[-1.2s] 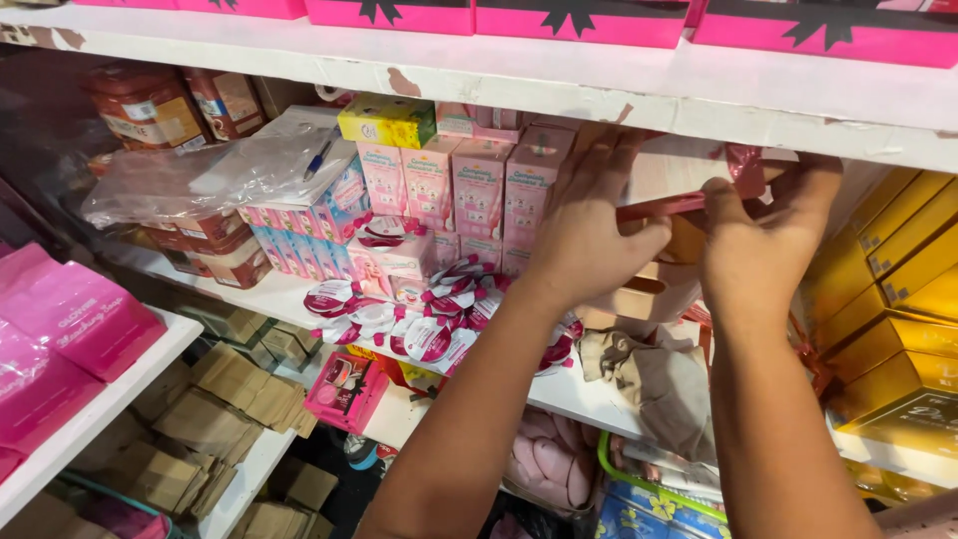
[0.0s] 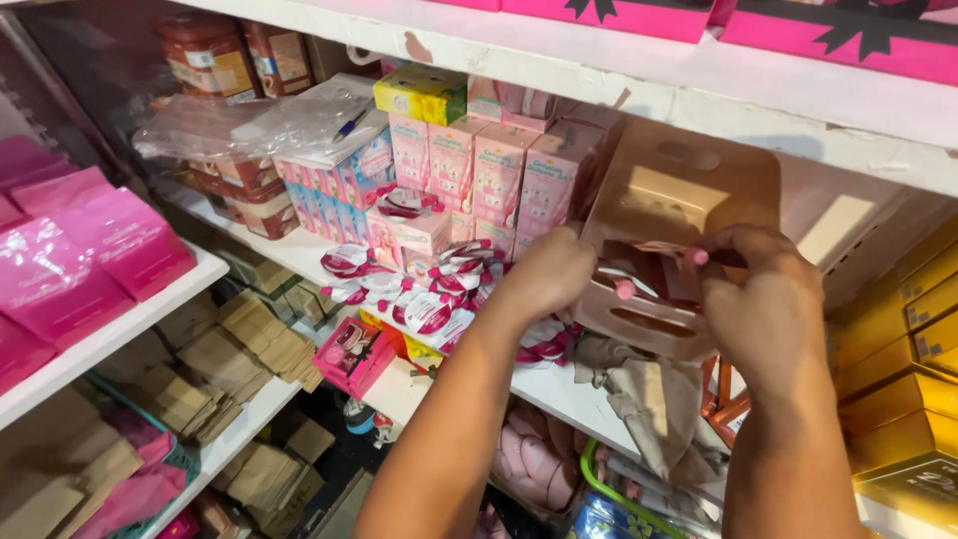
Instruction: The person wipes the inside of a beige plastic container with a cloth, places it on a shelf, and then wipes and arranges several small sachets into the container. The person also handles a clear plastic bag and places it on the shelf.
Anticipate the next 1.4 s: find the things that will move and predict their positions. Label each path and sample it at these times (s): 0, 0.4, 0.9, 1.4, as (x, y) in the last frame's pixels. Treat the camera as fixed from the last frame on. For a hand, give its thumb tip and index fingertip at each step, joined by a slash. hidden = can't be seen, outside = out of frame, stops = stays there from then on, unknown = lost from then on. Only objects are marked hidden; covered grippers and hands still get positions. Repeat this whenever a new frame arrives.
beige plastic container: (677, 240) (642, 282) (487, 344) (167, 367)
red-brown sachets with pink caps: (653, 275) (609, 320) (471, 388) (151, 457)
left hand: (598, 231)/(596, 263) (547, 298)/(558, 270) (414, 372)/(444, 347) (105, 451)/(141, 425)
right hand: (712, 267)/(706, 242) (665, 313)/(669, 287) (527, 383)/(521, 347) (210, 429)/(191, 406)

